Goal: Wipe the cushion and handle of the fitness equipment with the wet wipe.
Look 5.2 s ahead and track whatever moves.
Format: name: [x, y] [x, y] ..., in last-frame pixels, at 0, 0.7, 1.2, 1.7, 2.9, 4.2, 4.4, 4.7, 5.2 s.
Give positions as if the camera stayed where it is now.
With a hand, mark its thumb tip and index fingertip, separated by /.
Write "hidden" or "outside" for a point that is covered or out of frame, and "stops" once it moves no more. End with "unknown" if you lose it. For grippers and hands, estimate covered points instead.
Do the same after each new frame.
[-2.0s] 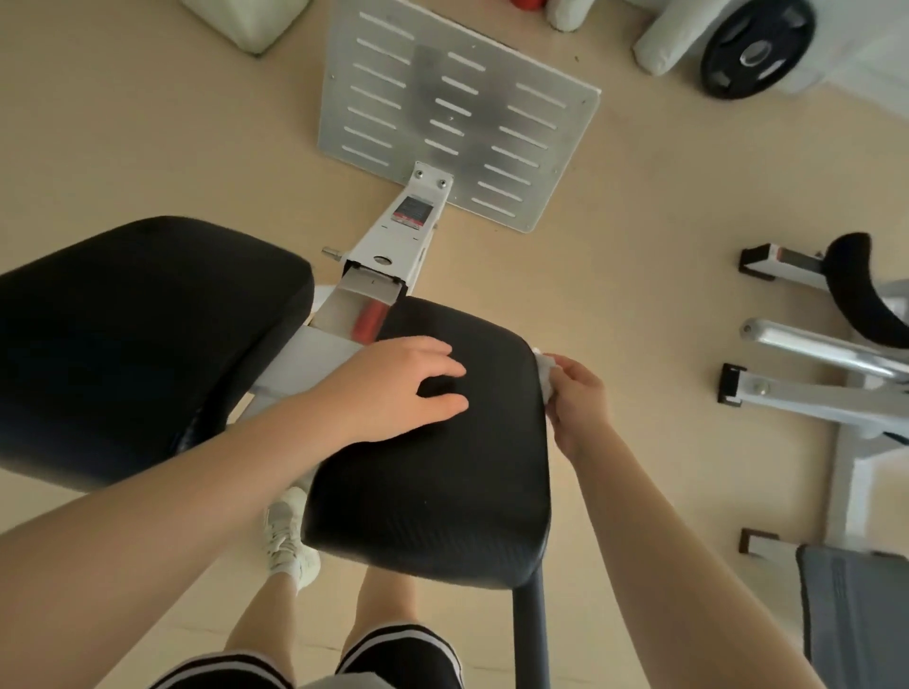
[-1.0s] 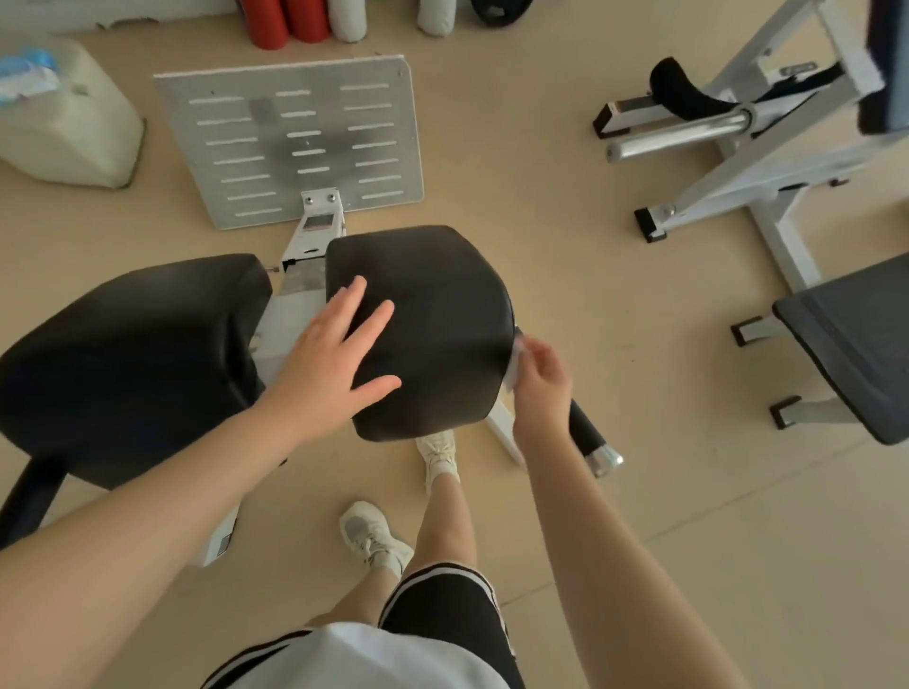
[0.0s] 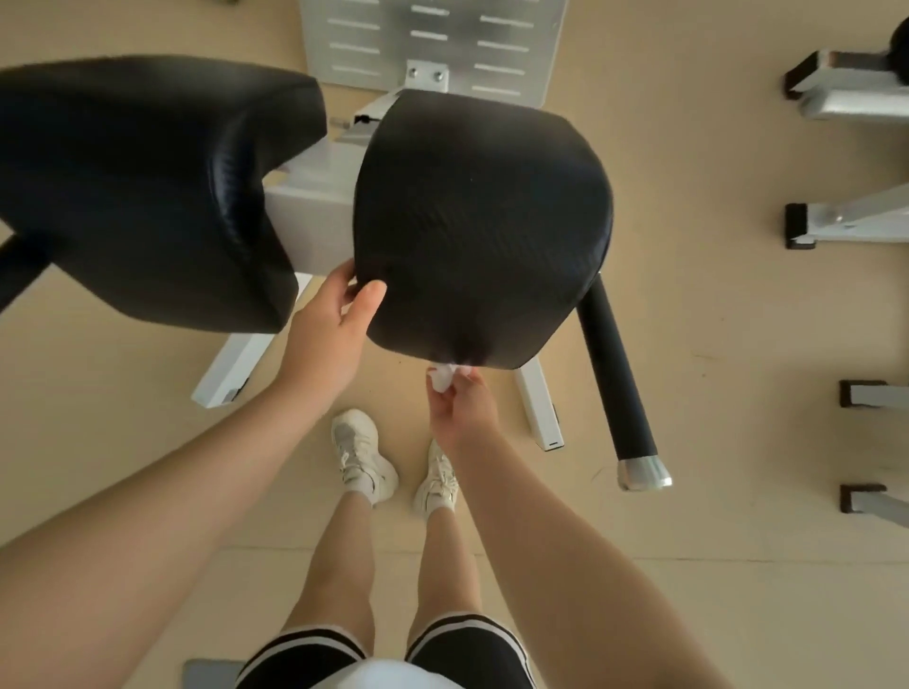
white wet wipe: [445, 376] [395, 285] [342, 186] [352, 351] [638, 405] [579, 285] [579, 390] [635, 482] outside
left hand: [376, 277]/[370, 261] [332, 282]/[350, 264] [173, 272]/[233, 261] [223, 281]/[265, 280] [611, 381]/[585, 327] [536, 351]/[577, 365] [528, 355]/[563, 369] [567, 355]/[595, 372] outside
right hand: [450, 371]/[449, 364] [322, 370]/[300, 356] [363, 264]/[338, 217] [377, 345]/[357, 332] [644, 390]/[621, 377] [602, 282]/[570, 289] [591, 381]/[561, 383] [638, 452]/[607, 472] outside

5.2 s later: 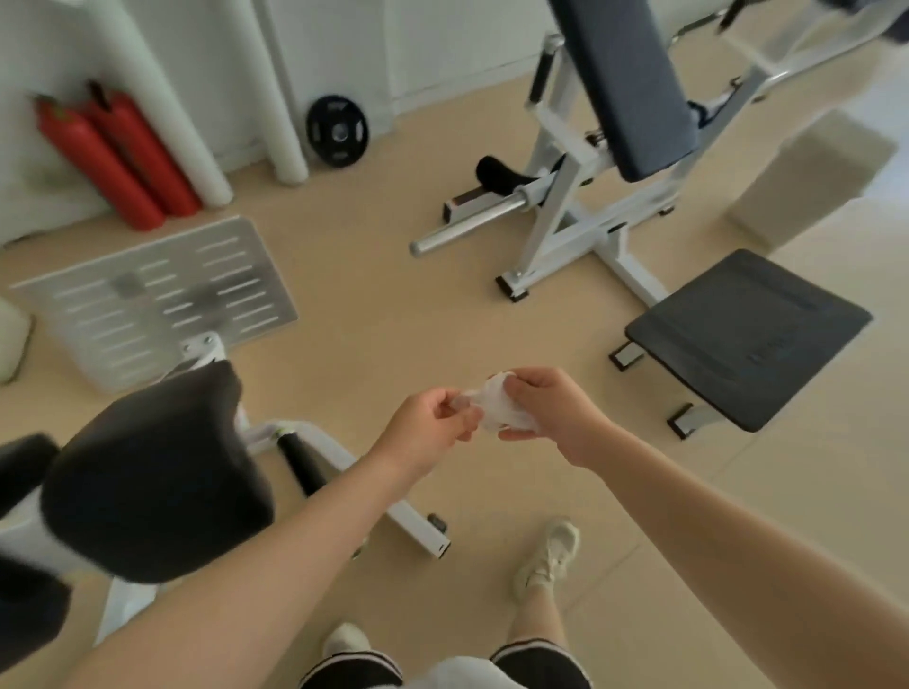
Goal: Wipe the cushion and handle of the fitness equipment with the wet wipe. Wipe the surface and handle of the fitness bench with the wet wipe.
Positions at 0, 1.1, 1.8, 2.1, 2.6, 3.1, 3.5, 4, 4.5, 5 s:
white wet wipe: [498, 403] [723, 48] outside outside outside outside outside outside outside outside
left hand: [480, 409]/[477, 413] [711, 37]/[710, 53] outside outside outside [594, 23]/outside [591, 7]/outside [593, 10]/outside [590, 6]/outside [593, 9]/outside
right hand: [502, 382]/[487, 389] [758, 27]/[752, 29] outside outside outside outside outside outside outside outside

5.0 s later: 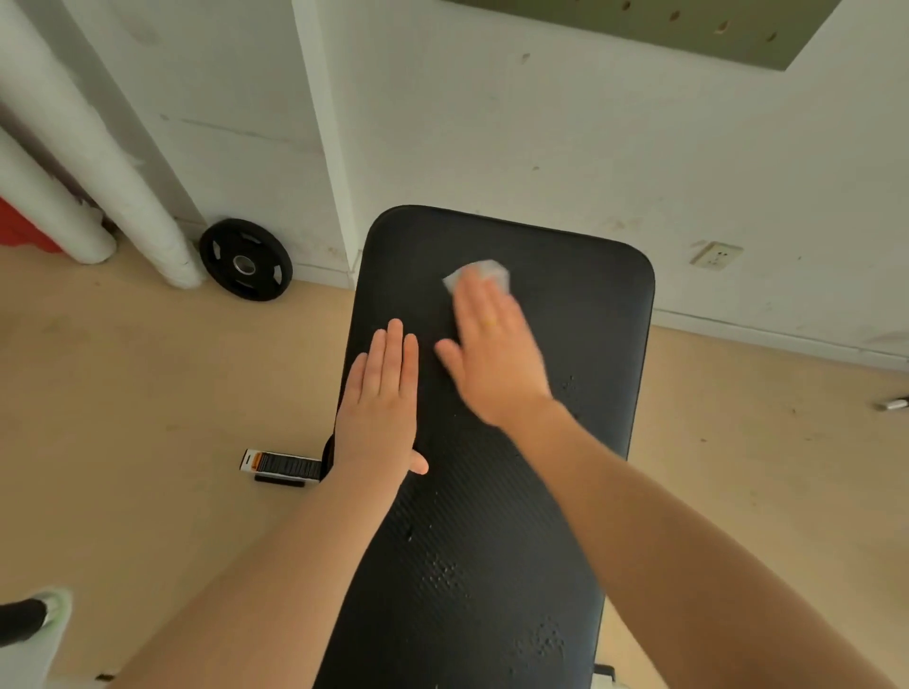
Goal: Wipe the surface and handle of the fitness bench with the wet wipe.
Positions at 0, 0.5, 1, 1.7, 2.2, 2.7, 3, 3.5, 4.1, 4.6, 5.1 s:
white wet wipe: [479, 278] [408, 289] [417, 283] [408, 370] [422, 413] [456, 402] [484, 303] [496, 297] [508, 336] [556, 321] [574, 323]
left hand: [435, 465]/[407, 326] [422, 480]/[368, 374] [385, 530]/[354, 405] [395, 493]/[358, 380] [401, 476]/[356, 371] [385, 528]/[351, 395] [391, 496]/[389, 375] [429, 490]/[397, 366] [425, 493]/[395, 366] [477, 469]/[464, 347] [481, 464]/[462, 347]
right hand: [443, 331]/[468, 277] [380, 346]/[398, 287] [383, 348]/[405, 282] [393, 439]/[411, 383] [406, 486]/[425, 428] [448, 473]/[453, 410] [458, 366]/[473, 306] [456, 356]/[484, 295] [480, 411]/[499, 341] [518, 384]/[543, 323] [530, 390]/[560, 327]

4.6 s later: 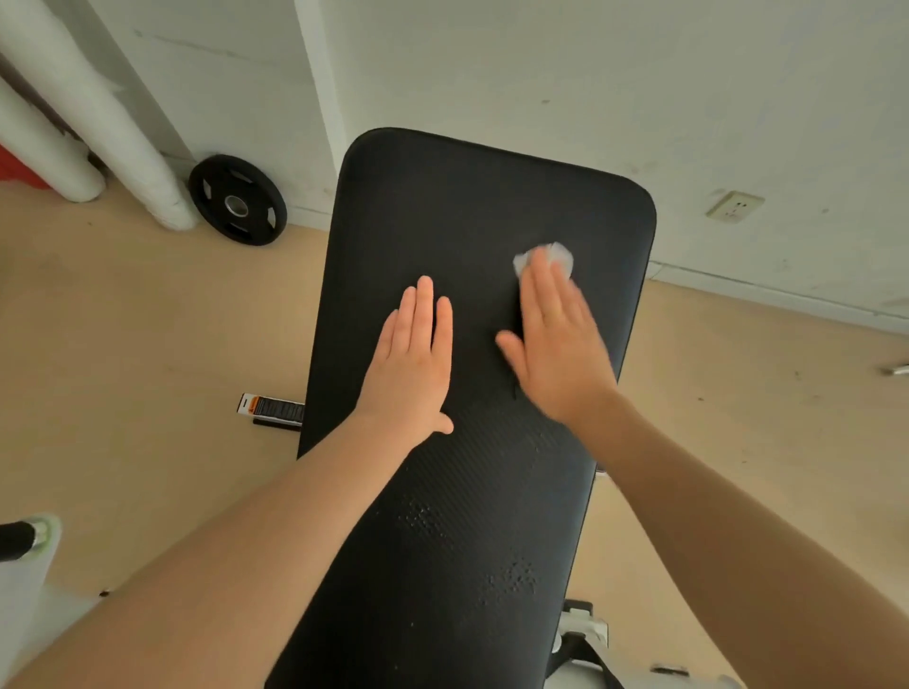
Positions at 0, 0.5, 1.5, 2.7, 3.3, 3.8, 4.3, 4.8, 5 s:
white wet wipe: [544, 263] [564, 266] [621, 250] [499, 337] [418, 343] [390, 327] [344, 320] [381, 320] [343, 426]
left hand: [456, 414]/[445, 288] [461, 410]/[443, 288] [454, 410]/[445, 288] [430, 444]/[399, 331] [395, 454]/[352, 340] [375, 449]/[345, 341] [258, 394]/[247, 345] [330, 524]/[311, 421] [329, 523]/[313, 422]
right hand: [500, 329]/[531, 265] [513, 336]/[549, 270] [578, 320]/[602, 257] [440, 388]/[487, 328] [380, 409]/[411, 336] [347, 385]/[382, 322] [305, 378]/[331, 315] [361, 397]/[369, 323] [337, 502]/[325, 440]

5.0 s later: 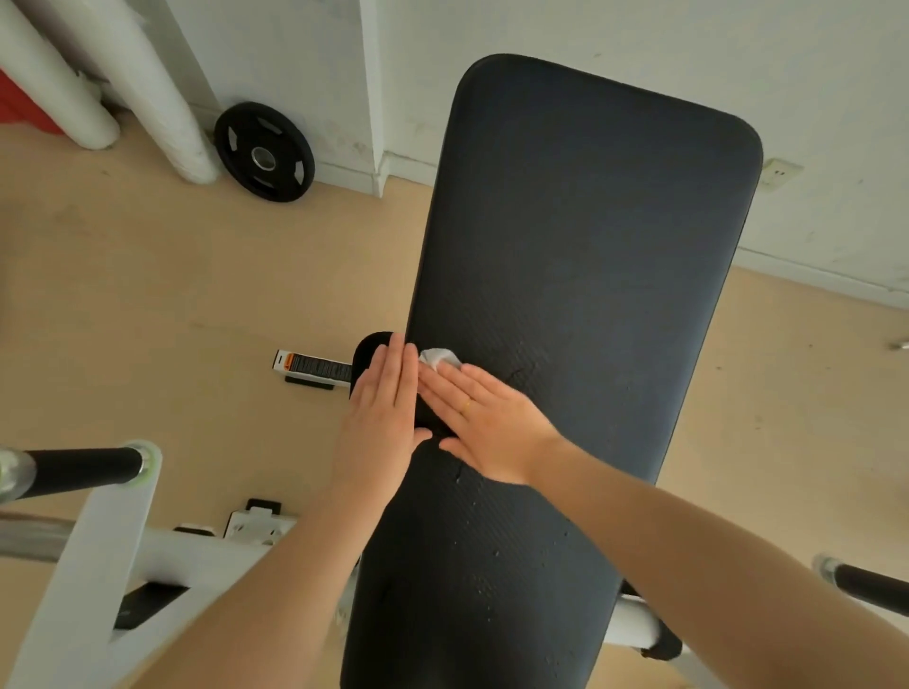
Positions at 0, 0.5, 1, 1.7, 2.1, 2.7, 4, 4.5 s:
white wet wipe: [439, 364] [472, 414] [505, 398] [549, 401] [596, 324] [606, 399] [636, 439] [586, 433]
left hand: [421, 458]/[406, 360] [408, 447]/[415, 356] [421, 419]/[423, 338] [519, 418]/[518, 308] [519, 426]/[524, 315] [519, 406]/[542, 319] [543, 467]/[558, 354] [528, 484]/[518, 377]
right hand: [436, 435]/[421, 377] [486, 479]/[467, 419] [508, 464]/[501, 398] [553, 466]/[543, 404] [579, 395]/[591, 326] [596, 462]/[599, 397] [634, 489]/[630, 435] [560, 486]/[573, 428]

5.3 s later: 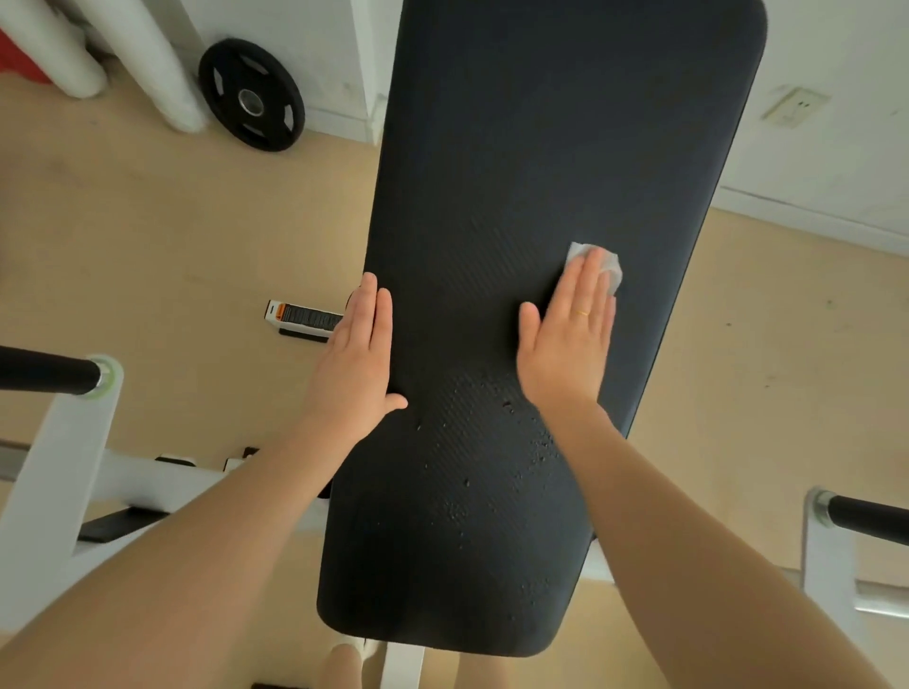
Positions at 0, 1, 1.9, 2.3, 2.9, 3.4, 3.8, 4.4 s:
white wet wipe: [594, 267] [406, 334] [399, 410] [451, 315] [480, 371] [517, 333] [557, 314] [575, 349]
left hand: [416, 391]/[383, 280] [369, 441]/[340, 339] [377, 443]/[344, 366] [378, 441]/[342, 365] [422, 463]/[405, 359] [425, 462]/[406, 353] [424, 465]/[407, 356] [480, 462]/[480, 360]
right hand: [528, 298]/[581, 250] [406, 394]/[404, 325] [397, 474]/[398, 413] [434, 375]/[449, 313] [461, 429]/[477, 367] [490, 391]/[514, 330] [521, 359]/[555, 302] [538, 403]/[570, 348]

